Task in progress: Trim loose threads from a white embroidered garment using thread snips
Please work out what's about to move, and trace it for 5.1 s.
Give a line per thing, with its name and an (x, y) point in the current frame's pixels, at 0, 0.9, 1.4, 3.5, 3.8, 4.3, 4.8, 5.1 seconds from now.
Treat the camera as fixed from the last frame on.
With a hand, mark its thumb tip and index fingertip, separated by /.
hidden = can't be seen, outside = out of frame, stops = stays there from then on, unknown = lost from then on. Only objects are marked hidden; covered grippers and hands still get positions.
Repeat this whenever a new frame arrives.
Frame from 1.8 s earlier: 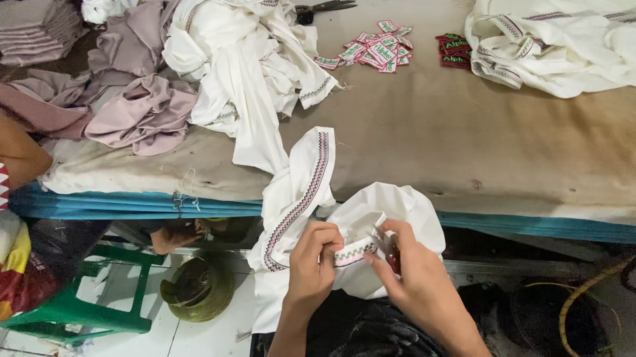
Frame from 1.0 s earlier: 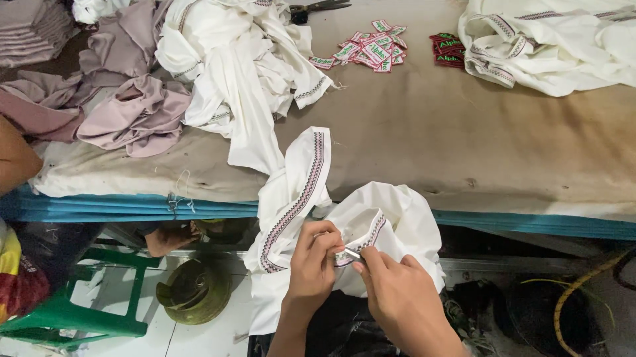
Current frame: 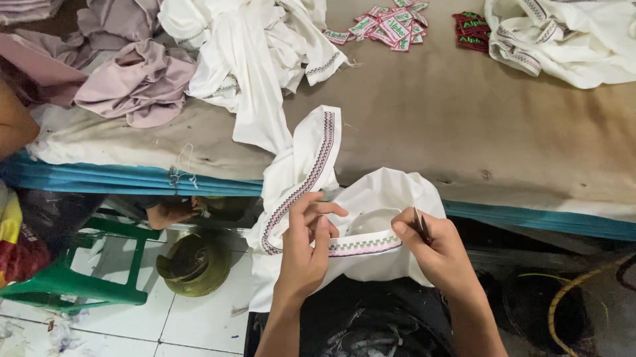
white embroidered garment: (338, 216) (327, 226) (326, 218) (350, 195) (350, 192) (358, 184) stops
metal thread snips with red handle: (421, 227) (437, 251) hidden (438, 258) (471, 246) (465, 208) (451, 226) (450, 219)
left hand: (325, 221)/(323, 196) (210, 210)/(216, 212) (192, 214)/(199, 213) outside outside/(390, 320) (358, 223)/(369, 224) (336, 218)/(354, 233) (381, 249)/(372, 222)
right hand: (396, 224)/(404, 243) (426, 272)/(424, 255) (464, 245)/(457, 242) (421, 269)/(420, 251) (445, 249)/(433, 244) (438, 198)/(428, 178) (423, 227)/(411, 227) (420, 222)/(411, 230)

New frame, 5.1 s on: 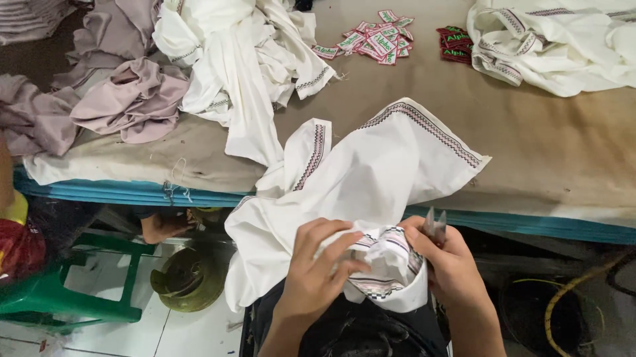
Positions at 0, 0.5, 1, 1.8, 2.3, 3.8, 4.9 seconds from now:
metal thread snips with red handle: (435, 228) (423, 230) (447, 230) (431, 250) (418, 258) (415, 286) hidden
left hand: (369, 259)/(358, 234) (344, 248)/(351, 249) (288, 245)/(285, 213) (355, 260)/(364, 251) (355, 262)/(351, 268) (341, 270)/(342, 269) (370, 259)/(370, 258)
right hand: (407, 231)/(398, 240) (396, 229)/(388, 240) (419, 225)/(412, 237) (406, 238)/(402, 242) (399, 262)/(419, 247) (395, 275)/(393, 255) (390, 261)/(379, 264)

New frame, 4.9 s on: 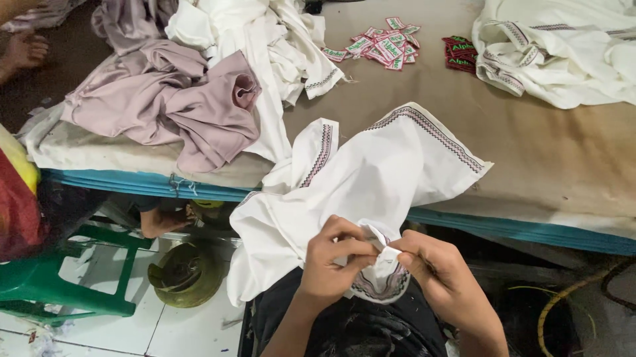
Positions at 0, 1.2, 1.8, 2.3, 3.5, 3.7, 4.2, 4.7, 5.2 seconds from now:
metal thread snips with red handle: hidden (453, 236) (463, 235) (454, 235) (452, 236) (457, 235) (458, 237) (448, 237) (439, 229)
left hand: (378, 252)/(379, 251) (349, 254)/(351, 258) (300, 215)/(298, 194) (392, 260)/(394, 257) (381, 261)/(394, 250) (380, 264)/(378, 232) (373, 263)/(368, 237) (351, 242)/(353, 247) (381, 263)/(381, 262)
right hand: (399, 254)/(387, 258) (434, 219)/(431, 236) (440, 217)/(434, 231) (431, 217)/(426, 233) (428, 223)/(415, 227) (431, 224)/(422, 233) (434, 218)/(429, 224) (423, 220)/(419, 228) (421, 213)/(418, 219)

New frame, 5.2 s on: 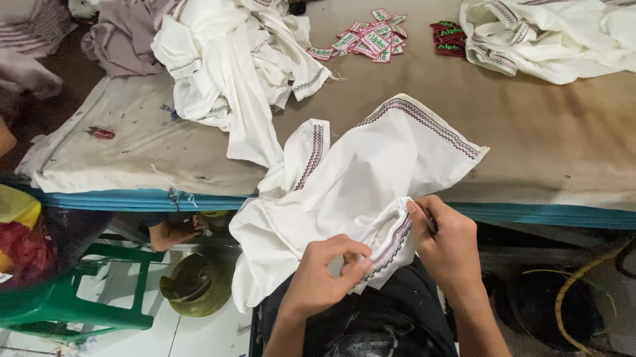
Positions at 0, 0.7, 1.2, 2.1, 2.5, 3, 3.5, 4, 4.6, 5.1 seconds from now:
metal thread snips with red handle: (430, 221) (406, 283) (470, 251) (409, 269) (395, 276) (382, 276) (362, 256) (380, 265) (395, 259) (409, 252)
left hand: (371, 261)/(371, 261) (365, 260)/(365, 250) (352, 248)/(352, 247) (356, 250)/(342, 252) (363, 263)/(356, 247) (338, 246)/(335, 252) (347, 250)/(341, 257) (342, 247)/(339, 247) (349, 252)/(344, 253) (329, 283)/(317, 286)
right hand: (411, 207)/(409, 213) (396, 236)/(372, 245) (455, 211)/(448, 218) (379, 244)/(377, 243) (375, 251)/(376, 248) (368, 277)/(376, 256) (357, 268)/(369, 252) (369, 269)/(377, 250) (373, 264)/(372, 258) (373, 258)/(373, 254)

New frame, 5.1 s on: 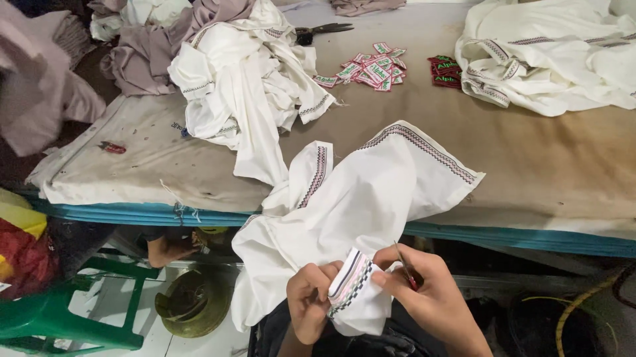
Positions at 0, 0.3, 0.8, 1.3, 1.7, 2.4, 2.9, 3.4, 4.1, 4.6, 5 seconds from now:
metal thread snips with red handle: (408, 270) (417, 282) (419, 289) (475, 268) (417, 282) (380, 266) (378, 267) (380, 262) (391, 258) (379, 265) (383, 267)
left hand: (332, 298)/(321, 300) (340, 295)/(344, 263) (349, 274)/(353, 270) (343, 275)/(342, 267) (353, 285)/(344, 264) (352, 267)/(348, 253) (352, 271)/(349, 255) (351, 268)/(350, 251) (358, 271)/(360, 265) (365, 275)/(359, 281) (362, 285)/(352, 287)
right hand: (374, 275)/(374, 271) (379, 276)/(384, 274) (386, 270)/(388, 276) (433, 252)/(431, 238) (376, 270)/(384, 269) (381, 273)/(388, 262) (379, 271)/(385, 262) (379, 273)/(382, 261) (392, 265)/(382, 265) (380, 279)/(380, 261) (382, 277)/(391, 268)

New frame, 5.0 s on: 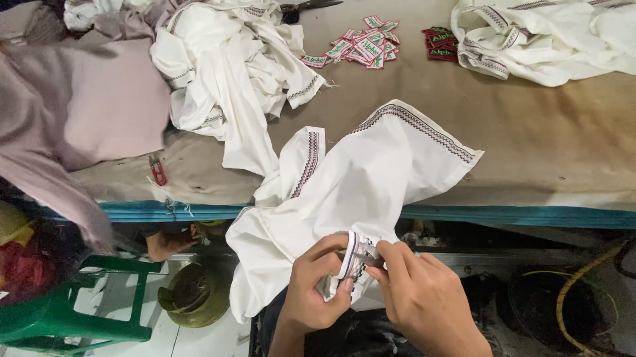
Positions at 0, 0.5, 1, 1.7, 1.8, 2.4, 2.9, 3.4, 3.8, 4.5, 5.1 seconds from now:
metal thread snips with red handle: (373, 258) (387, 258) (368, 263) (373, 259) (367, 262) (374, 263) (373, 271) (368, 271) (373, 268) (381, 265) (410, 274)
left hand: (350, 279)/(340, 281) (355, 265)/(353, 255) (360, 269)/(350, 255) (355, 271)/(349, 251) (356, 272)/(351, 251) (355, 275)/(352, 252) (359, 279)/(360, 259) (357, 278)/(356, 260) (358, 277)/(357, 258) (351, 273)/(352, 254) (344, 263)/(353, 262)
right hand: (372, 268)/(382, 258) (386, 273)/(393, 258) (369, 275)/(382, 262) (371, 263)/(386, 260) (369, 261)/(382, 260) (375, 256)/(379, 259) (379, 268)/(384, 265) (375, 262)/(389, 272) (377, 263)/(388, 275) (387, 265)/(389, 266) (368, 276)/(379, 266)

